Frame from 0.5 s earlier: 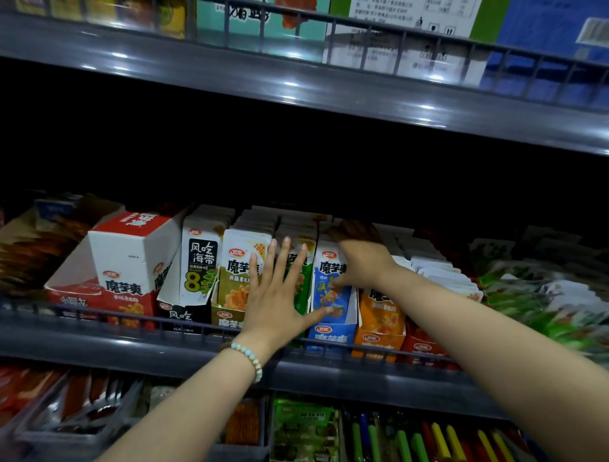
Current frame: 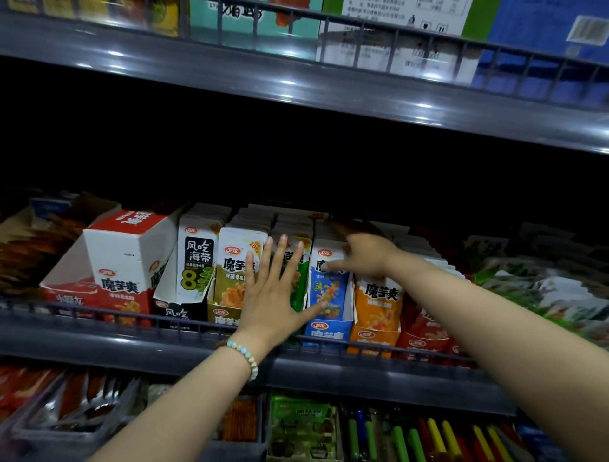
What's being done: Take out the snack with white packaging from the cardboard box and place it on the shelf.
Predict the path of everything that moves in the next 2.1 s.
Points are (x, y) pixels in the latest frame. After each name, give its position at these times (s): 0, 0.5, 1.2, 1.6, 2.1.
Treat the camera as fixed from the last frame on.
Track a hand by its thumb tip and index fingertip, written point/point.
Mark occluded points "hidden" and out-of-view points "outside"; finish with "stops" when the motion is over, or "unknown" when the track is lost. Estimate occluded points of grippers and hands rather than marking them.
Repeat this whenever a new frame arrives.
left hand: (331, 298)/(299, 238) (374, 310)/(333, 248) (372, 314)/(333, 255) (371, 313)/(332, 253) (374, 296)/(352, 249)
right hand: (321, 266)/(330, 222) (370, 284)/(372, 234) (369, 304)/(364, 243) (368, 302)/(361, 232) (383, 291)/(374, 232)

